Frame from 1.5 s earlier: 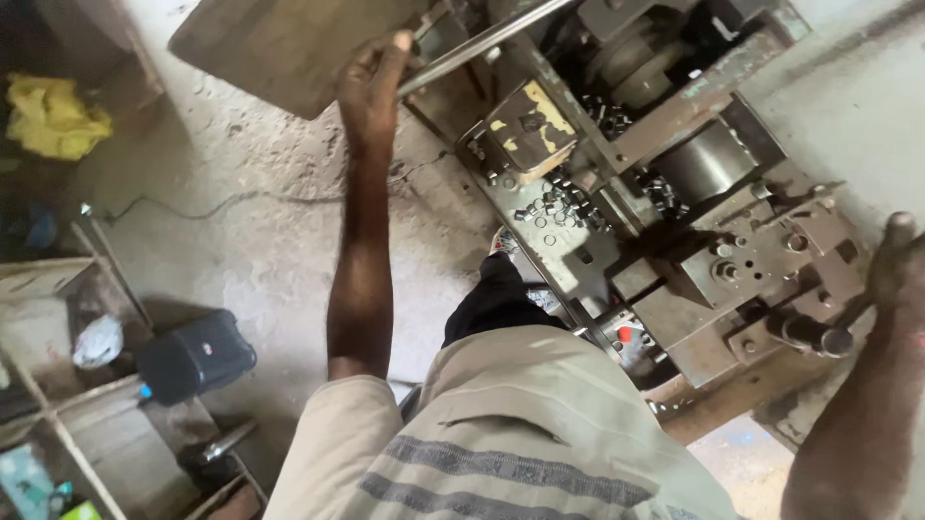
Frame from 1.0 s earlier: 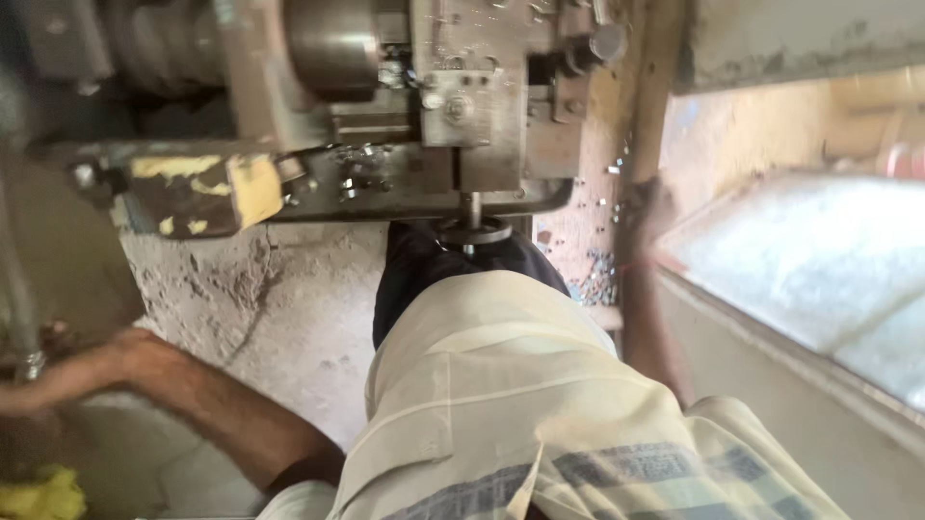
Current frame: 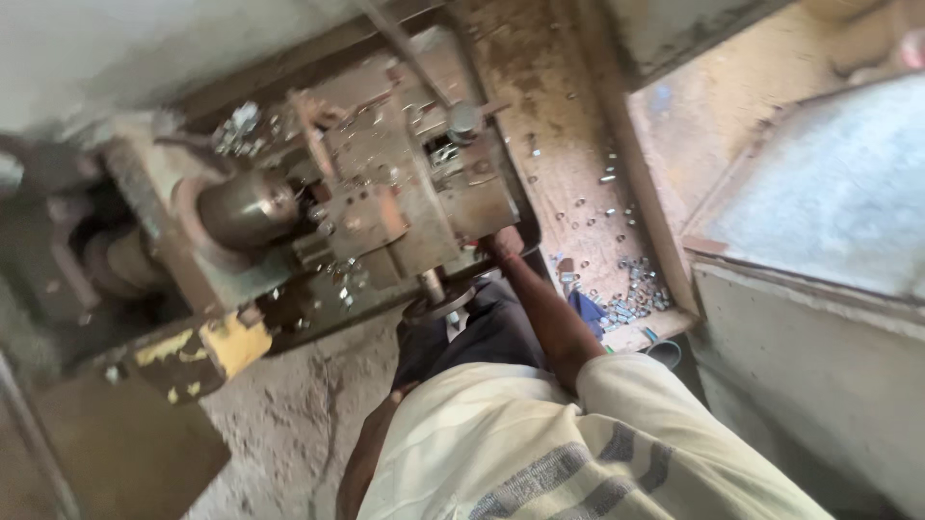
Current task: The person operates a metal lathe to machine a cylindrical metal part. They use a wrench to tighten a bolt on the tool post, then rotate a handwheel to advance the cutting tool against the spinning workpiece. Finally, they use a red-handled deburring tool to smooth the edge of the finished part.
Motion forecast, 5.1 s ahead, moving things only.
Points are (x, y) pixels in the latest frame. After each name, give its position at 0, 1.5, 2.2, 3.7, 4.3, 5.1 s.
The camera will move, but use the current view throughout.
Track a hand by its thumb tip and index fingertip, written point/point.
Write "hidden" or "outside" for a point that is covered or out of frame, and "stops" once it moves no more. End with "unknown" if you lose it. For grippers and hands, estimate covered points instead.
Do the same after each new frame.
silver double open-ended wrench: hidden (437, 263) (325, 268) (341, 278) (393, 200) (375, 206)
left hand: (403, 369)/(414, 367) (324, 336)/(322, 337) (303, 243)/(308, 231) (255, 255)/(206, 239) (25, 461)/outside (372, 374)/(367, 367)
right hand: (452, 223)/(470, 221) (437, 294)/(434, 288) (333, 308)/(321, 288) (342, 261)/(343, 293) (407, 222)/(399, 226) (504, 221)/(506, 218)

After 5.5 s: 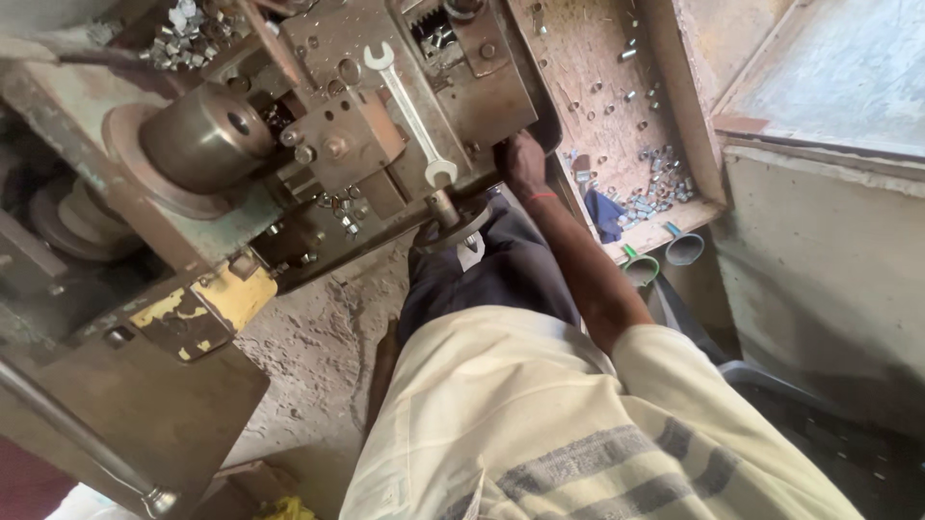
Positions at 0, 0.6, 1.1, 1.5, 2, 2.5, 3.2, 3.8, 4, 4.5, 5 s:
L-shaped steel hex key: hidden hidden (542, 162) (509, 218) (457, 200) (440, 95) (399, 112) (368, 124) (353, 131) (334, 131) (338, 125)
left hand: (412, 307)/(405, 303) (408, 309)/(398, 302) (415, 252)/(411, 231) (495, 243)/(496, 198) (469, 233)/(497, 221) (388, 213)/(395, 198) (378, 186)/(337, 151) (389, 175)/(348, 118) (377, 150)/(346, 100) (368, 138)/(347, 94) (363, 137)/(339, 97)
right hand: (494, 136)/(494, 132) (479, 130)/(482, 118) (538, 169)/(540, 148) (528, 238)/(516, 210) (466, 185)/(452, 191) (448, 93)/(432, 79) (342, 120)/(366, 105) (338, 125)/(364, 115) (368, 91)/(378, 109) (351, 74)/(359, 91) (384, 101)/(380, 107)

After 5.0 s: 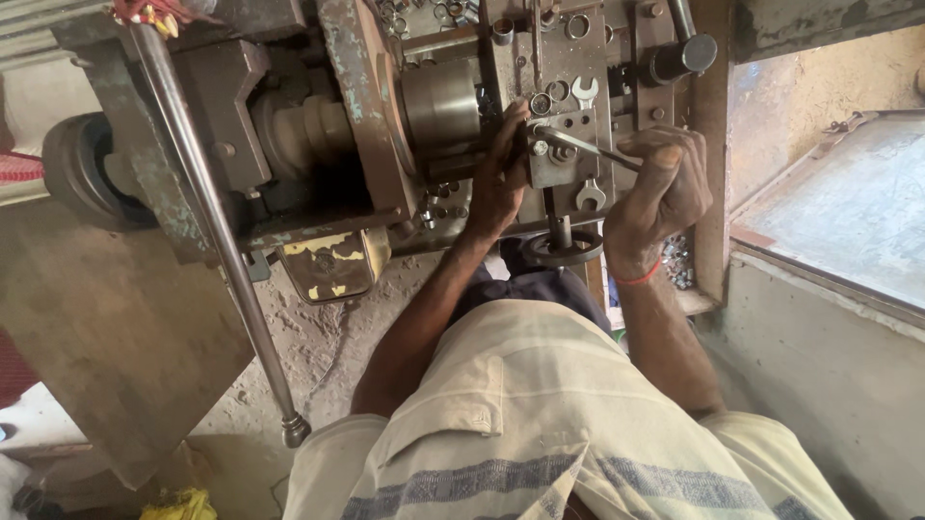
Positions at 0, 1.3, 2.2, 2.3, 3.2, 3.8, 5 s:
L-shaped steel hex key: (590, 147) (595, 142) (588, 133) (580, 143) (588, 128) (586, 124) (575, 137)
right hand: (673, 146)/(629, 143) (700, 205)/(644, 178) (661, 153)/(625, 153) (651, 110)/(623, 134) (646, 59)/(640, 115) (638, 52)/(643, 110) (601, 114)/(609, 144)

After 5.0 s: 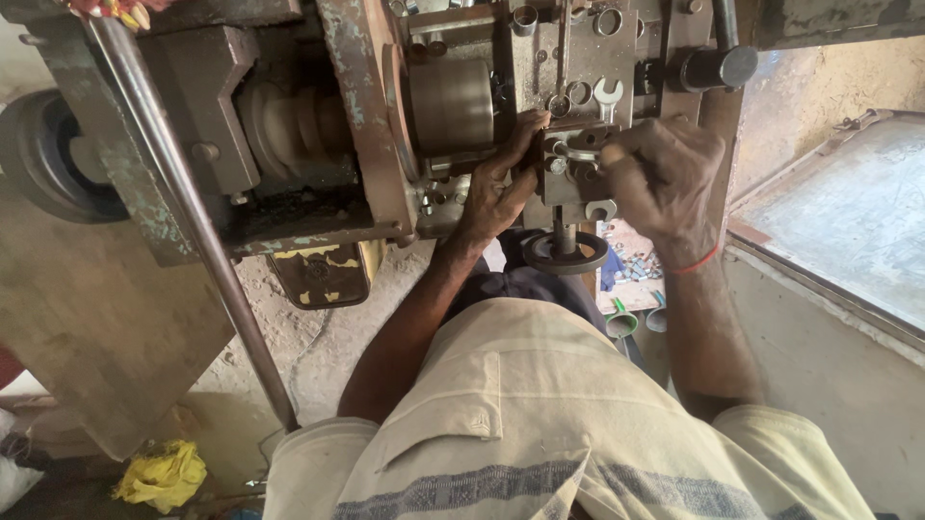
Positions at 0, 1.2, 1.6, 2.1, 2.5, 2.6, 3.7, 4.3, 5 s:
L-shaped steel hex key: (590, 156) (577, 167) (576, 173) (577, 173) (575, 174) (574, 174) (609, 173) (605, 158) (604, 147)
left hand: (530, 173)/(539, 118) (539, 171)/(538, 123) (547, 179)/(536, 131) (545, 186)/(535, 145) (545, 184)/(536, 140) (545, 184)/(537, 140) (549, 188)/(540, 141) (541, 183)/(540, 141) (537, 186)/(541, 137)
right hand: (621, 137)/(626, 166) (581, 171)/(594, 154) (581, 182)/(596, 162) (583, 181)/(596, 159) (585, 186)/(595, 163) (584, 186)/(595, 162) (710, 179)/(665, 170) (706, 176)/(662, 166) (689, 79)/(640, 122)

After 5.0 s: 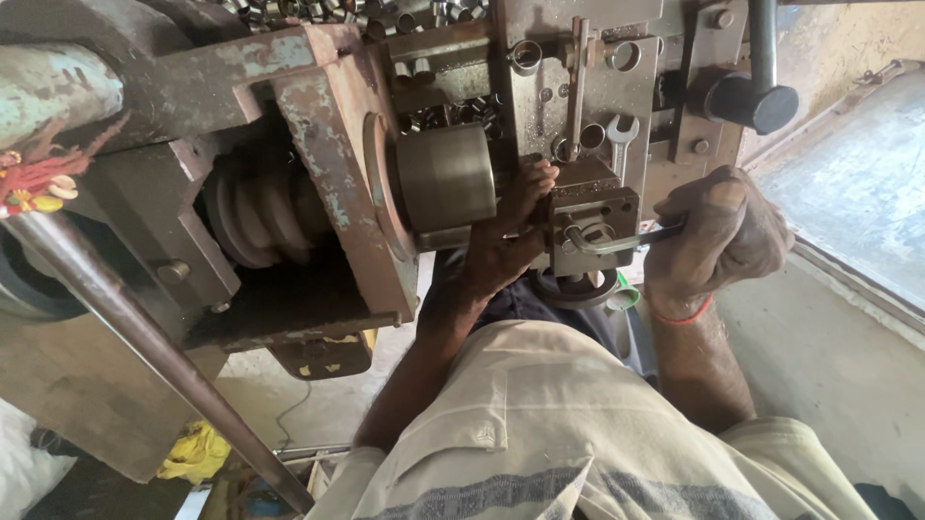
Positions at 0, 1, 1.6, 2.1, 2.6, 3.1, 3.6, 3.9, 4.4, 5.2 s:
L-shaped steel hex key: (627, 241) (623, 242) (595, 251) (596, 253) (592, 254) (607, 253) (605, 252) (604, 222) (627, 148) (624, 102)
left hand: (544, 231)/(548, 183) (538, 231)/(548, 181) (543, 226)/(545, 178) (557, 232)/(545, 178) (553, 225)/(540, 175) (562, 234)/(551, 181) (565, 242)/(554, 184) (555, 223)/(555, 165) (577, 191)/(576, 129) (568, 239)/(584, 127)
right hand: (742, 186)/(671, 202) (691, 206)/(655, 208) (605, 268)/(622, 246) (601, 262)/(621, 245) (596, 266)/(617, 246) (617, 265)/(634, 254) (616, 272)/(633, 264) (624, 266)/(643, 265) (645, 226)/(651, 219) (642, 194)/(670, 174)

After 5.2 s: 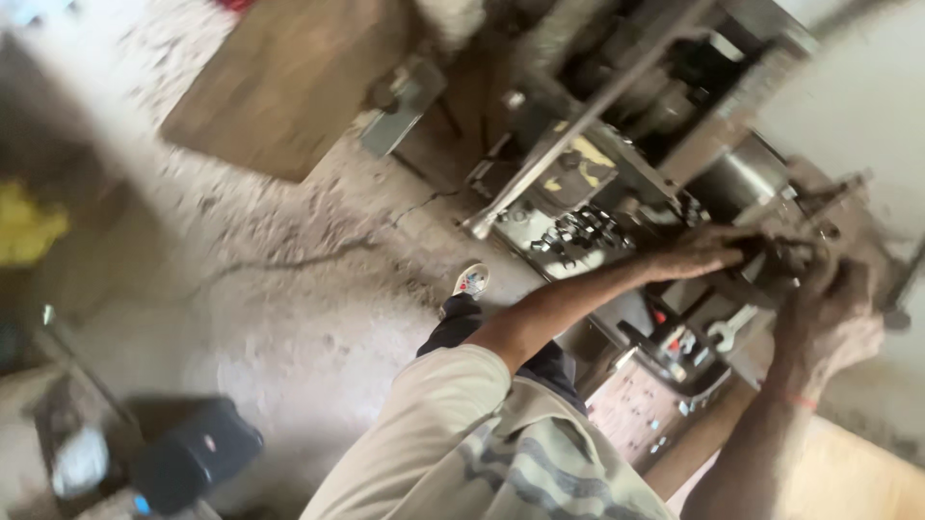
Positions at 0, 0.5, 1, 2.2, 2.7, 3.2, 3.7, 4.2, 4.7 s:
silver double open-ended wrench: (741, 319) (741, 319) (741, 319) (741, 319) (741, 319) (788, 287) (792, 283) (789, 272) (751, 240)
L-shaped steel hex key: (798, 244) hidden hidden (793, 293) (756, 310) (761, 328) stops
left hand: (754, 263)/(781, 232) (773, 256)/(795, 224) (799, 276)/(818, 241) (756, 223)/(762, 194) (775, 232)/(777, 201) (776, 227)/(776, 198) (776, 223)/(787, 196) stops
right hand: (821, 265)/(831, 274) (863, 266)/(890, 281) (837, 288)/(876, 278) (838, 309)/(837, 308) (796, 306)/(804, 315) (771, 301)/(785, 301) (798, 295)/(766, 294) (792, 277)/(757, 277) (744, 236)/(718, 236)

